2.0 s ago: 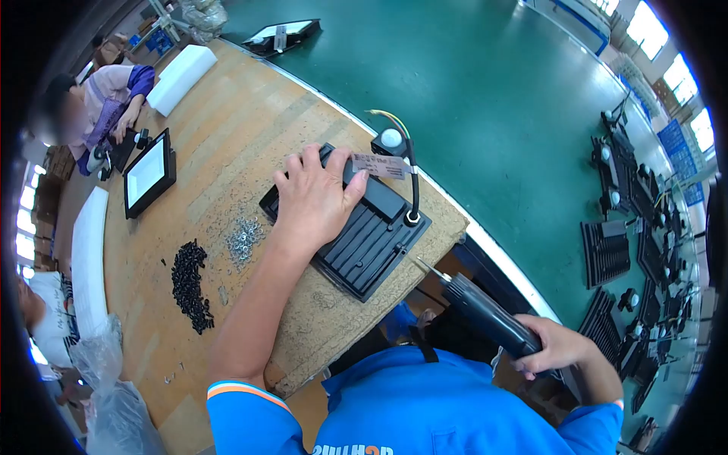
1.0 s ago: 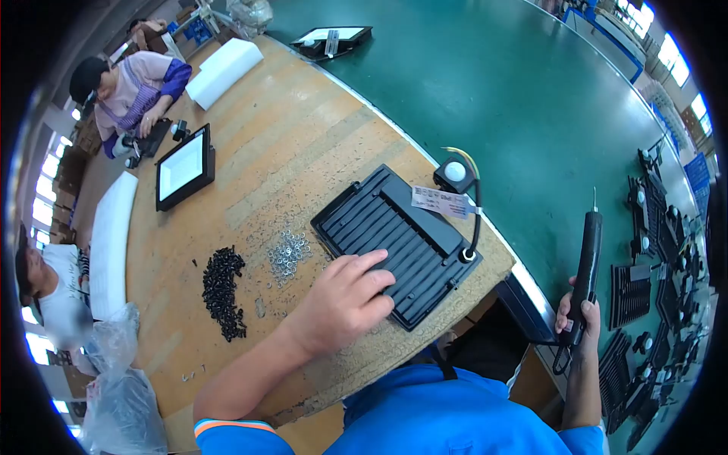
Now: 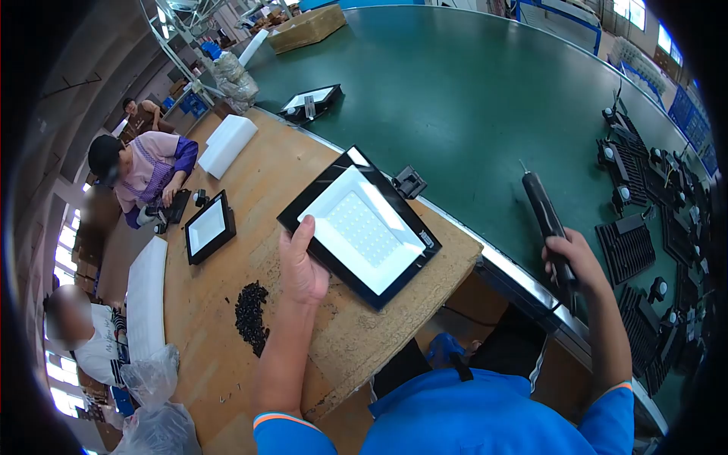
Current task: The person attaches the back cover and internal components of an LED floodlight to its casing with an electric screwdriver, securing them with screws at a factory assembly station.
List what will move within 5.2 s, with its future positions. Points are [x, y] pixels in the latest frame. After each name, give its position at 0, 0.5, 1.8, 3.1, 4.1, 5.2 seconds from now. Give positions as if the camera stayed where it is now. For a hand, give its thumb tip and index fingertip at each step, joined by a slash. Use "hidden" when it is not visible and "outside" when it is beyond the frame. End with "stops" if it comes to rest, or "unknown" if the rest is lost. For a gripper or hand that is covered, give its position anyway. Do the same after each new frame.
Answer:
black LED floodlight with motion sensor: [359, 227] [392, 276] [423, 331] [377, 240] [343, 100] [341, 103]
black electric screwdriver: [549, 227] [522, 204] stops
left hand: [307, 217]/[312, 198] [304, 255]/[338, 241] [335, 323]/[350, 296] [307, 221]/[315, 216] [314, 108]/[322, 119] [205, 228]/[205, 240]
right hand: [549, 242]/[546, 239] [450, 179]/[421, 221] [519, 254]/[503, 314] [486, 208]/[479, 194] [564, 245]/[561, 241] [569, 258]/[567, 254]

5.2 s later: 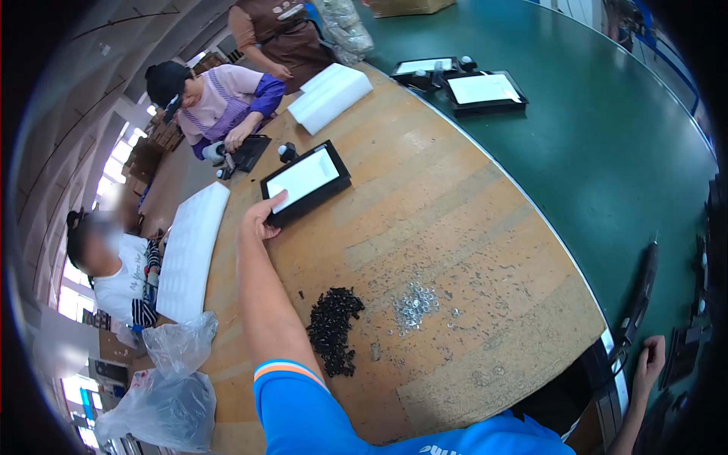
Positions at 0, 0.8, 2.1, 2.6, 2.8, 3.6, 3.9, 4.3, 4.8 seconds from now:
black LED floodlight with motion sensor: [305, 182] [600, 336] [555, 327] [531, 326] [539, 327] [528, 322] stops
black electric screwdriver: [638, 296] [638, 296] [638, 296] [638, 296] [638, 296] [598, 377] [556, 415] [552, 454] [556, 412]
left hand: [287, 193]/[281, 204] [571, 353]/[596, 342] [548, 379]/[566, 366] [546, 363]/[563, 343] [544, 366]/[564, 345] [618, 421]/[622, 360] [578, 420]/[579, 413] outside [586, 425]/[589, 405]
right hand: [647, 351]/[648, 348] [646, 361]/[648, 357] [619, 257]/[599, 295] [562, 256]/[575, 267] [579, 268]/[591, 264] [591, 434]/[613, 400] outside/[579, 424] outside/[564, 444] outside/[558, 423]

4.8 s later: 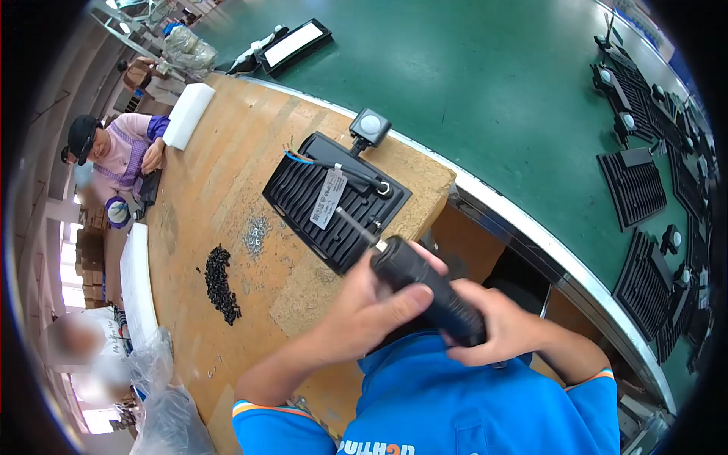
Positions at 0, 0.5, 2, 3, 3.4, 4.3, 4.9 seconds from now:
black electric screwdriver: [428, 289] [476, 303] [469, 298] [465, 302] [463, 308] [482, 313] [502, 299]
small silver screw: hidden hidden [382, 225] [378, 229] [372, 245] hidden hidden
left hand: [426, 284]/[430, 259] [369, 178]/[360, 134] [371, 178]/[356, 129] [361, 174]/[345, 131] [368, 258]/[376, 229] [307, 252]/[300, 240] [205, 342]/[204, 338]
right hand: [451, 358]/[434, 301] [490, 353]/[477, 319] [474, 347]/[463, 313] [479, 355]/[463, 319] [483, 360]/[465, 328] [497, 366]/[480, 328] [491, 361]/[479, 309]

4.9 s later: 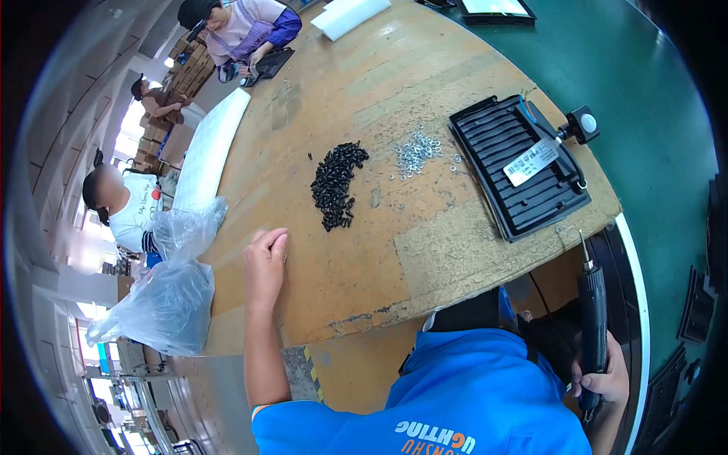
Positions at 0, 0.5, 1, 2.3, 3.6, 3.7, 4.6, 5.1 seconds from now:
black electric screwdriver: [593, 336] [589, 335] [584, 336] [573, 351] [587, 337] [586, 336] [576, 318] [570, 313]
small black screw: hidden hidden hidden [556, 269] [569, 243] [568, 243] [561, 221] [557, 221]
left hand: [284, 235]/[284, 231] [343, 222]/[340, 206] [351, 220]/[360, 204] [552, 257]/[554, 262] [557, 240]/[564, 232] [558, 238]/[562, 229] [554, 207]/[551, 204] [556, 207]/[551, 204]
right hand: [581, 383]/[582, 334] [578, 384]/[580, 335] [574, 389]/[576, 344] [566, 412]/[566, 368] [579, 392]/[578, 352] [579, 391]/[578, 350] [568, 370]/[569, 328] [561, 368]/[562, 328]

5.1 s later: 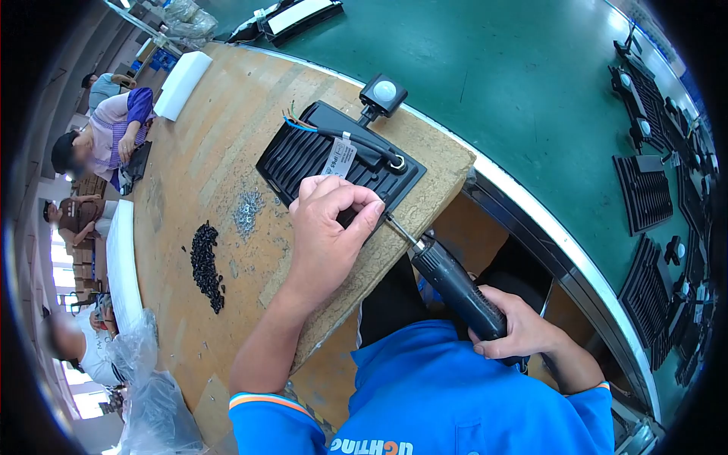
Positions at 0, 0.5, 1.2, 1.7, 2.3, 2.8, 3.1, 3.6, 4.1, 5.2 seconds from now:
black LED floodlight with motion sensor: [340, 169] [340, 169] [340, 169] [340, 169] [347, 169] [346, 168] [345, 168] [345, 169] [325, 165] [325, 165]
black electric screwdriver: [462, 293] [457, 292] [472, 283] [481, 271] [498, 272] [508, 265] [509, 252] [509, 252] [515, 248] [498, 243]
small black screw: [388, 216] [393, 211] [408, 187] [406, 175] [401, 185] [390, 175] [386, 171] [397, 177] [368, 173] [368, 173]
left hand: [374, 206]/[368, 205] [376, 209]/[377, 199] [353, 173]/[364, 132] [365, 161]/[366, 127] [367, 167]/[388, 123] [367, 169]/[394, 131] [364, 168]/[392, 131] [359, 155]/[372, 120] [499, 236]/[505, 215] [459, 231]/[457, 209]
right hand: [476, 352]/[461, 310] [469, 346]/[455, 308] [475, 339]/[460, 294] [489, 329]/[473, 286] [507, 329]/[498, 283] [522, 319]/[512, 282] [533, 305]/[514, 270] [536, 308]/[517, 269] [526, 302]/[509, 266] [523, 298]/[508, 256]

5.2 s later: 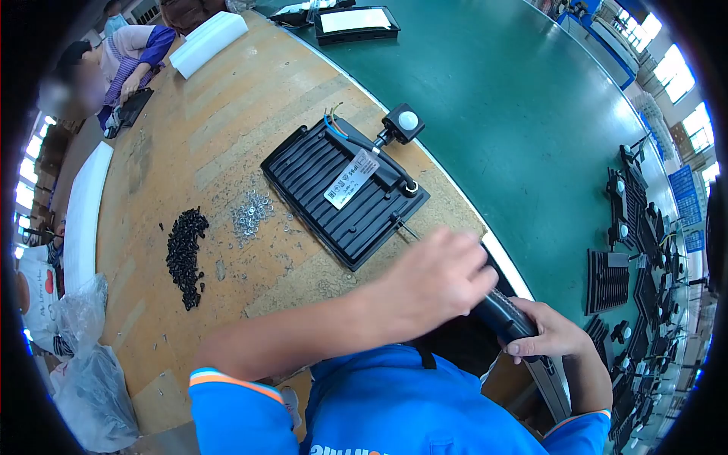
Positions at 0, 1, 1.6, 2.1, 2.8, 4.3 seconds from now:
black LED floodlight with motion sensor: [345, 192] [350, 202] [351, 200] [351, 200] [362, 197] [362, 197]
black electric screwdriver: [495, 311] [477, 310] [481, 313] [476, 311] [484, 316] [501, 332]
small black screw: [400, 223] [402, 231] [404, 224] [409, 227] [456, 241] hidden
left hand: [470, 296]/[477, 280] [351, 153]/[344, 124] [352, 151]/[345, 122] [357, 152]/[346, 123] [471, 324]/[516, 296] [467, 294]/[488, 304]
right hand: [505, 355]/[492, 318] [488, 360]/[485, 312] [514, 345]/[476, 336] [504, 355]/[476, 331] [486, 354]/[500, 301] [517, 379]/[536, 335]

